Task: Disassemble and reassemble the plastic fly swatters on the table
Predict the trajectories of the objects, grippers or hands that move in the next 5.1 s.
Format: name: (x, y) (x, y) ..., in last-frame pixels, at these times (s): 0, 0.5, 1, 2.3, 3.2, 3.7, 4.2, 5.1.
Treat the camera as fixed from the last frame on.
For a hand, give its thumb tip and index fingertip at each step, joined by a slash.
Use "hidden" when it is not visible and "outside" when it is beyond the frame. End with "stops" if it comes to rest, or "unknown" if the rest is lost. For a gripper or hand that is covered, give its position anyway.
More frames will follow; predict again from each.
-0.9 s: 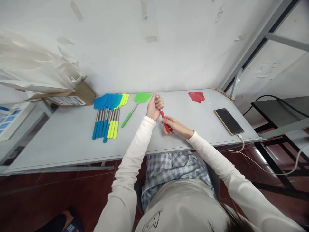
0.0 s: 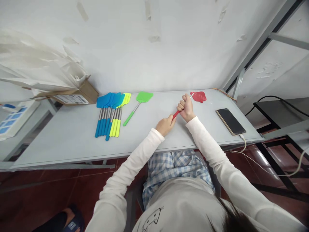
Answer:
red handle grip: (175, 115) (167, 123) (159, 116) (203, 105) (204, 106) (207, 110) stops
telescopic metal rod: (186, 102) (193, 100) (179, 109) (146, 111) (137, 119) stops
green swatter head: (144, 97) (144, 97) (144, 97) (144, 97) (145, 90) (181, 83) (177, 92) (180, 93)
green handle grip: (128, 119) (128, 119) (128, 119) (128, 119) (154, 125) (167, 128) (172, 128) (174, 132)
telescopic metal rod: (136, 108) (136, 108) (136, 108) (136, 108) (136, 102) (174, 107) (174, 111) (177, 113)
left hand: (178, 119)/(172, 121) (172, 123)/(173, 123) (162, 119)/(164, 116) (145, 117)/(150, 113) (135, 106)/(134, 105) (178, 113)/(176, 107) (177, 104)/(178, 107) (178, 105)/(177, 111)
right hand: (185, 89)/(186, 101) (189, 91)/(191, 91) (177, 108)/(175, 100) (202, 106)/(202, 103) (210, 98)/(207, 99) (183, 92)/(177, 95) (175, 98)/(178, 101) (181, 92)/(180, 102)

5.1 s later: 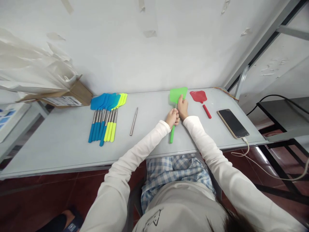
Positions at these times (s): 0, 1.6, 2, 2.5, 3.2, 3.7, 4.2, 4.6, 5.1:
green swatter head: (178, 95) (194, 93) (193, 94) (196, 96) stops
green handle grip: (172, 134) (169, 142) (169, 134) (171, 135) (177, 129) (171, 107) (164, 104) (164, 105) (168, 107)
telescopic metal rod: (175, 115) (169, 117) (167, 113) (166, 114) (166, 111) (181, 100) (182, 100) stops
left hand: (177, 106)/(176, 112) (170, 103)/(169, 108) (165, 102)/(165, 105) (164, 102)/(164, 106) (161, 102)/(161, 103) (174, 106)/(174, 103) (166, 101)/(167, 104) (167, 102)/(167, 105) (173, 105)/(171, 106)
right hand: (180, 92)/(179, 103) (190, 91)/(198, 93) (190, 92)/(197, 97) (193, 90)/(200, 90) (172, 103)/(173, 108) (179, 95)/(181, 98) (197, 91)/(193, 94) (193, 97)/(190, 93) (188, 96)/(184, 98)

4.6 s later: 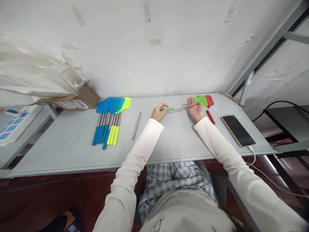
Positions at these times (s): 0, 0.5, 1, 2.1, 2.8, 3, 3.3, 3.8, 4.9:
green handle grip: (168, 110) (171, 112) (179, 113) (153, 123) (175, 117) (192, 107) (200, 112) (203, 113) (206, 116)
telescopic metal rod: (186, 106) (185, 107) (190, 107) (176, 118) (167, 116) (165, 119) (150, 119) (137, 121) (133, 124)
left hand: (170, 107)/(170, 109) (176, 110)/(174, 111) (179, 116)/(178, 116) (155, 123)/(159, 121) (176, 120)/(174, 115) (168, 123)/(170, 120) (150, 127)/(154, 123) (135, 128)/(133, 123) (123, 128)/(120, 128)
right hand: (196, 102)/(194, 98) (191, 101)/(187, 103) (194, 96)/(195, 106) (173, 113)/(173, 106) (175, 110)/(176, 108) (187, 106)/(186, 105) (197, 112)/(196, 108) (201, 111)/(198, 110) (199, 111)/(196, 111)

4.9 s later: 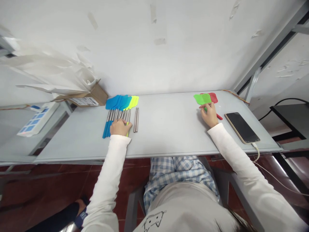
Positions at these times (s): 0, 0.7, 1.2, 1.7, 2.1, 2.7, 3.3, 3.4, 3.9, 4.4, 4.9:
neon yellow swatter head: (134, 101) (169, 91) (189, 92) (184, 92) (187, 93) (190, 94) (198, 96) (199, 95) (194, 98) (196, 100) (196, 100)
neon yellow handle grip: (127, 129) (167, 133) (187, 132) (177, 129) (173, 130) (178, 137) (172, 127) (173, 128) (172, 125) (168, 121) (189, 114)
telescopic metal rod: (129, 115) (168, 111) (188, 113) (180, 111) (179, 112) (183, 116) (166, 109) (166, 109) (161, 109) (153, 109) (144, 104)
left hand: (129, 124)/(127, 124) (172, 124)/(166, 115) (190, 110)/(191, 114) (184, 102)/(186, 106) (184, 102)/(181, 108) (189, 107)/(186, 114) (164, 103)/(164, 107) (164, 103)/(164, 107) (159, 102)/(158, 109) (154, 101)/(152, 107) (139, 88)/(137, 96)
right hand: (202, 108)/(200, 109) (188, 106)/(183, 108) (187, 99)/(185, 103) (182, 95)/(183, 102) (183, 96)/(182, 100) (186, 92)/(185, 100) (200, 93)/(204, 90) (201, 93)/(204, 90) (190, 96)/(191, 97) (163, 117)/(168, 122) (185, 109)/(189, 113)

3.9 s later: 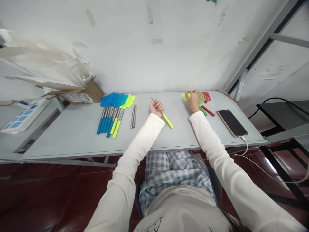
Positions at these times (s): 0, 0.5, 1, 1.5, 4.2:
neon yellow handle grip: (168, 121) (164, 117) (184, 110) (195, 104) (198, 109)
telescopic metal rod: (157, 106) (149, 106) (140, 101) (141, 109) (132, 120)
neon yellow swatter head: (131, 101) (131, 101) (131, 101) (131, 101) (174, 95)
neon yellow handle grip: (116, 129) (116, 129) (116, 129) (116, 129) (169, 127)
telescopic metal rod: (121, 115) (121, 115) (121, 115) (121, 115) (171, 111)
left hand: (155, 99)/(154, 105) (150, 98)/(148, 104) (136, 85)/(133, 92) (147, 116)/(145, 106) (174, 103)/(174, 106)
right hand: (185, 94)/(186, 95) (159, 114)/(164, 118) (180, 105)/(184, 110) (195, 107)/(195, 101) unknown

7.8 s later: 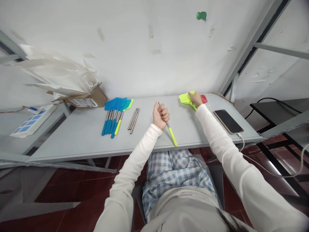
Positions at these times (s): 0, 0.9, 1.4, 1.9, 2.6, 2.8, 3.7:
neon yellow handle grip: (173, 137) (173, 121) (172, 109) (164, 112) (187, 104) hidden hidden
telescopic metal rod: (164, 115) (158, 111) (160, 107) (153, 105) (148, 108) (141, 120) (137, 115)
left hand: (159, 101)/(159, 112) (150, 103)/(153, 104) (150, 100)/(155, 106) (153, 96)/(150, 103) (154, 109)/(150, 103) (150, 114)/(150, 107) (137, 116)/(132, 112)
right hand: (189, 93)/(190, 94) (174, 105)/(172, 106) (171, 110)/(171, 110) (163, 111)/(165, 118) (185, 107)/(183, 104) (190, 107)/(188, 104) (185, 105)/(185, 103)

